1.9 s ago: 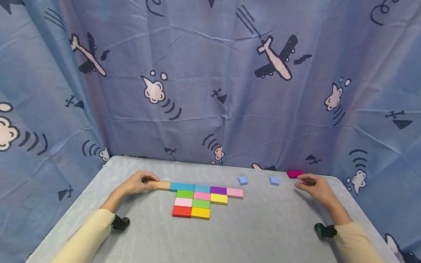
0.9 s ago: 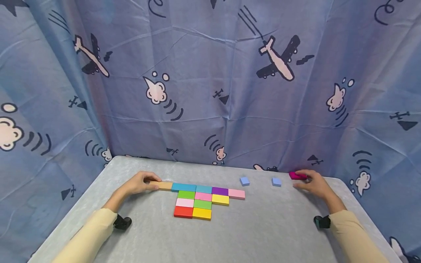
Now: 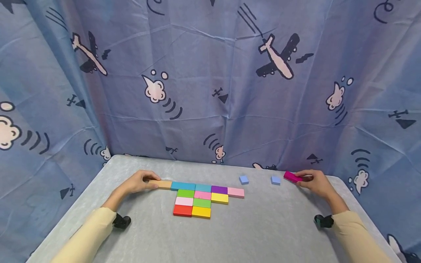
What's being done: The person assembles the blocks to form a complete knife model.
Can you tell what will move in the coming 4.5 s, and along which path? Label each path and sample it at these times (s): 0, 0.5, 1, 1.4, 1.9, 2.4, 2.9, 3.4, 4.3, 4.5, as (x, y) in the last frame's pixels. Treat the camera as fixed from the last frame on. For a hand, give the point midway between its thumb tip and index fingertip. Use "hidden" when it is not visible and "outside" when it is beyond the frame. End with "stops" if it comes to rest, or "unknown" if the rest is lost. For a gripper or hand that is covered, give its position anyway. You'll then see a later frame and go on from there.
magenta rectangular block: (293, 178) (270, 184) (234, 204) (223, 207) stops
right hand: (302, 180) (280, 186) (245, 205) (233, 207) (231, 207) (230, 208) (228, 207) (230, 203) (249, 180) (249, 179)

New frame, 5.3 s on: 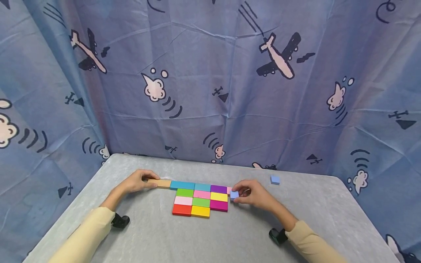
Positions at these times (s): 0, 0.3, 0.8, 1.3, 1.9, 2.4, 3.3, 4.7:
small light blue square block: (275, 180) (275, 180) (275, 180) (275, 180) (275, 180) (275, 180) (273, 180) (228, 207)
right hand: (240, 196) (238, 198) (240, 199) (238, 199) (249, 195) (278, 180) (280, 181) (236, 208)

